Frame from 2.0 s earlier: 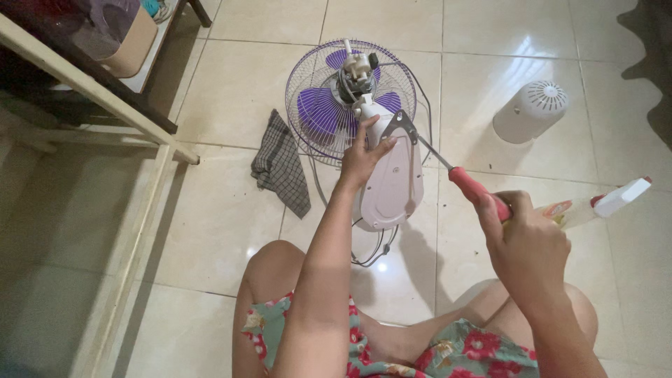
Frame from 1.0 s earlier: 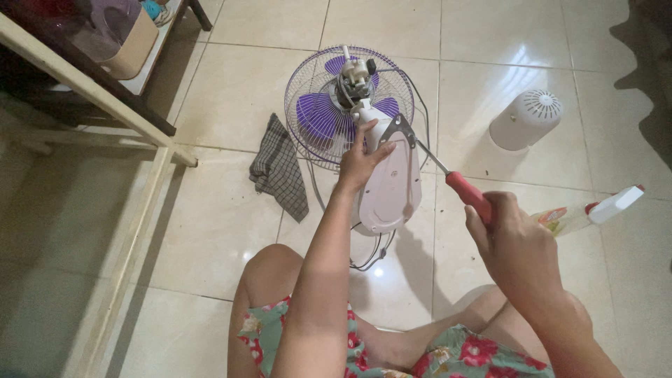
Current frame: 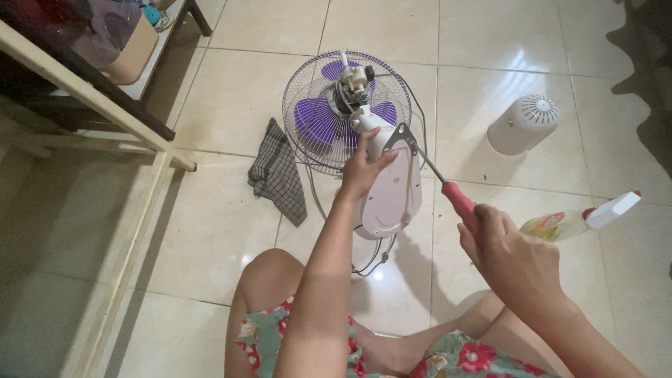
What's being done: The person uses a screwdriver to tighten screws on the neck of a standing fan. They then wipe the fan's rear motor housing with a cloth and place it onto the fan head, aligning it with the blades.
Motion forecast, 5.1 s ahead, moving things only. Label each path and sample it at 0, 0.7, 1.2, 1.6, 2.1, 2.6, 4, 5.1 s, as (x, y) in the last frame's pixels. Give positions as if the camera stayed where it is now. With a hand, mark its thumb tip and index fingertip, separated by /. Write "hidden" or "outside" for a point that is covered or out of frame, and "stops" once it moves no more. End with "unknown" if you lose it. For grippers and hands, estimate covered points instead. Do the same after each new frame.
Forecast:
red-handled screwdriver: (449, 189) (462, 180) (467, 186) (471, 188) (468, 188) (471, 189) (465, 196) (443, 242)
white fan with purple blades: (368, 140) (373, 140) (373, 139) (370, 137) (370, 137) (371, 138) (371, 137) (383, 133)
right hand: (463, 232)/(485, 214) (481, 217)/(508, 191) (489, 217)/(502, 204) (505, 209)/(494, 214) (507, 207)/(505, 222) (503, 209)/(499, 210) (478, 218)/(488, 216) (478, 201)/(483, 200)

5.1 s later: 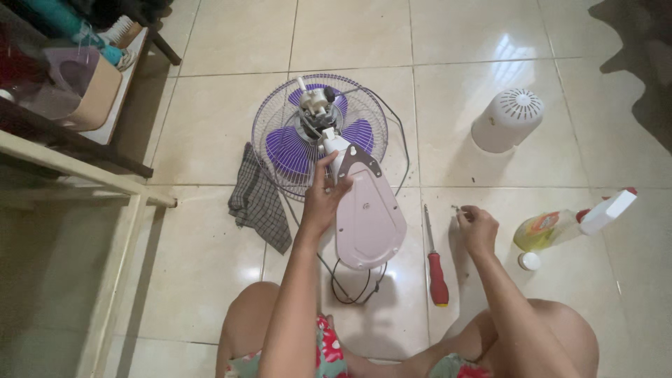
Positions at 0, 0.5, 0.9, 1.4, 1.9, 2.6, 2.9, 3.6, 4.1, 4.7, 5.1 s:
white fan with purple blades: (342, 163) (338, 162) (331, 161) stops
small metal screw: (456, 208) (451, 204) (352, 178) (350, 176) (353, 171) (352, 168) stops
right hand: (459, 212)/(464, 209) (455, 200)/(458, 199) (360, 180)/(361, 171) (356, 179)/(356, 171) (359, 174)/(358, 168) (357, 172)/(357, 163) (358, 172)/(357, 165) (357, 169)/(359, 163) (353, 167)/(358, 162) stops

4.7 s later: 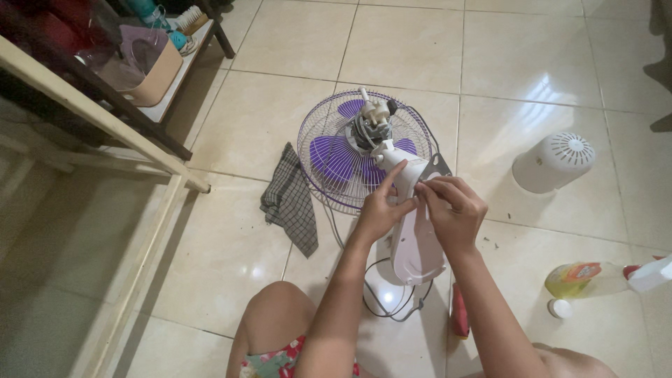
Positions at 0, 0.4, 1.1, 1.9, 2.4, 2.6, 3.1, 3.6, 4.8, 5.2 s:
red-handled screwdriver: (458, 300) (458, 300) (458, 300) (530, 267) (496, 276) (486, 274) (481, 270) (478, 267) (479, 259) (488, 262)
left hand: (417, 204)/(403, 160) (417, 203)/(404, 160) (418, 198)/(403, 159) (413, 196)/(407, 166) (413, 196)/(412, 165) (413, 197)/(413, 166) (413, 198)/(414, 165) (414, 198)/(415, 166) (418, 200)/(420, 168) (417, 200)/(419, 170)
right hand: (422, 185)/(426, 182) (421, 182)/(427, 182) (457, 190)/(454, 186) (546, 303)/(559, 282) (528, 288)/(535, 263) (517, 281)/(522, 257) (516, 281)/(522, 254) (514, 278)/(519, 252) (534, 276)/(575, 252) (579, 275)/(576, 260)

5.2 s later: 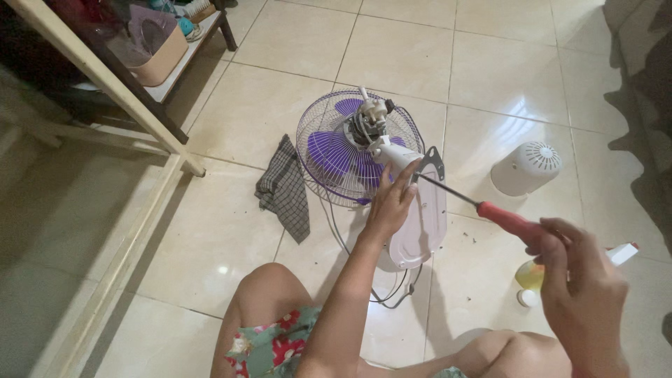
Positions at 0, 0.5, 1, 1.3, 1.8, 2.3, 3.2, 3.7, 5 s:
red-handled screwdriver: (485, 210) (474, 214) (471, 211) (475, 213) (479, 225) (475, 228) (435, 212) (445, 211) (452, 210)
small metal screw: (416, 173) (416, 170) (415, 171) (416, 173) (415, 184) (421, 171) (399, 172) (403, 176) (404, 177)
left hand: (414, 186)/(418, 159) (413, 183)/(417, 155) (413, 183)/(417, 156) (414, 184)/(418, 158) (412, 195)/(416, 169) (413, 183)/(410, 154) (395, 184)/(395, 159) (399, 188)/(400, 164) (399, 191)/(400, 167)
right hand: (551, 237)/(549, 226) (526, 247)/(527, 225) (513, 254)/(539, 228) (525, 240)/(530, 240) (512, 265)/(522, 238) (490, 285)/(502, 254) (443, 265)/(455, 240) (462, 247)/(472, 227) (473, 250)/(483, 223)

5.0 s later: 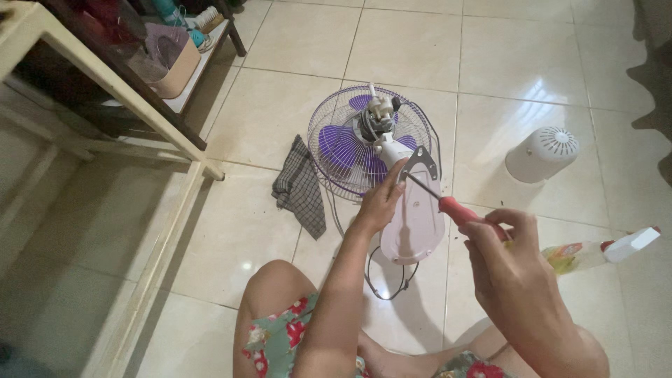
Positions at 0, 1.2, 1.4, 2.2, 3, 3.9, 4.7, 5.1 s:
red-handled screwdriver: (447, 205) (454, 209) (458, 214) (461, 232) (458, 235) (470, 229) (461, 228) (456, 230)
small metal screw: (404, 172) (409, 174) (409, 175) (410, 184) stops
left hand: (403, 185)/(403, 161) (407, 185)/(408, 159) (407, 187)/(407, 162) (408, 195)/(408, 169) stops
right hand: (470, 243)/(477, 216) (461, 230)/(479, 217) (469, 229)/(485, 222) (493, 257)/(487, 263) (469, 270)/(479, 248) (491, 254)/(500, 235) (474, 235)/(481, 247) (477, 238)/(472, 253)

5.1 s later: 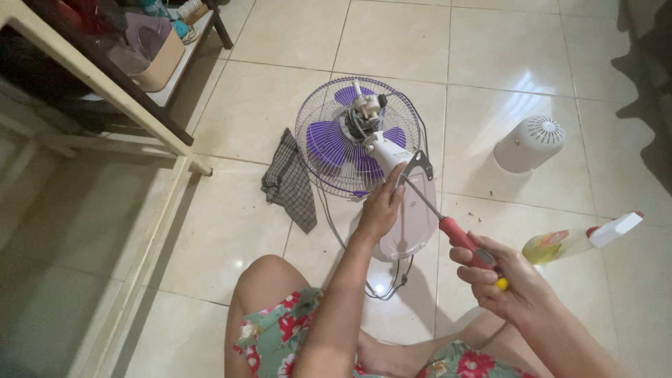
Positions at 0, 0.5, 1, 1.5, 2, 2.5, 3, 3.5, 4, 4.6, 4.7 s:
red-handled screwdriver: (447, 225) (451, 225) (460, 229) (462, 219) (466, 226) (463, 226) (461, 224) (457, 227) (460, 226) (454, 226) (449, 228)
right hand: (468, 232)/(463, 247) (480, 241)/(462, 230) (475, 259)/(482, 236) (467, 235)/(483, 229) (494, 239)/(469, 228) (485, 251)/(474, 248) (481, 257)/(493, 238) (469, 256)/(478, 242) (468, 239)/(486, 238) (485, 239)/(484, 254) (475, 237)/(473, 258)

